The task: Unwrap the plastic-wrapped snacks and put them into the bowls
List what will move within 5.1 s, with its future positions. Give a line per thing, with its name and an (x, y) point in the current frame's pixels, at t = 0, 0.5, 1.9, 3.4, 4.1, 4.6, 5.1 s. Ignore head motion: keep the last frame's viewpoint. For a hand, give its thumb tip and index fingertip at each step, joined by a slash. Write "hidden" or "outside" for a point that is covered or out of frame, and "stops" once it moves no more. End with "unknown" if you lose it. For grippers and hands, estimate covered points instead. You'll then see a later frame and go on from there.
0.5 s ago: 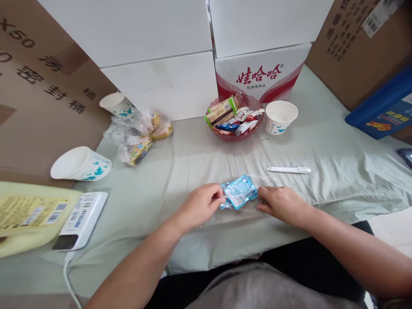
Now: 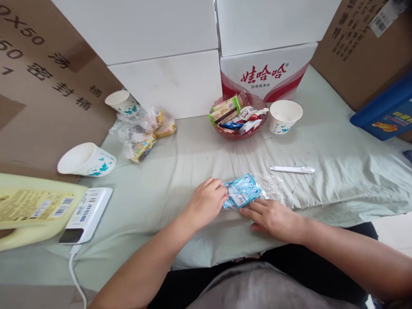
blue snack packets: (242, 191) (242, 191) (206, 129) (244, 116) stops
clear plastic wrap: (255, 194) (230, 212) (230, 197) (240, 199) (237, 195) (238, 194) (237, 186)
left hand: (227, 195)/(227, 196) (206, 171)/(206, 168) (208, 129)/(205, 123) (236, 214)/(240, 188) (223, 187)/(224, 171) (227, 237)/(222, 219) (210, 215)/(209, 218)
right hand: (251, 222)/(242, 213) (254, 225)/(258, 230) (255, 191)/(252, 177) (247, 200)/(250, 174) (248, 190)/(249, 166) (271, 245)/(254, 206) (275, 201)/(266, 200)

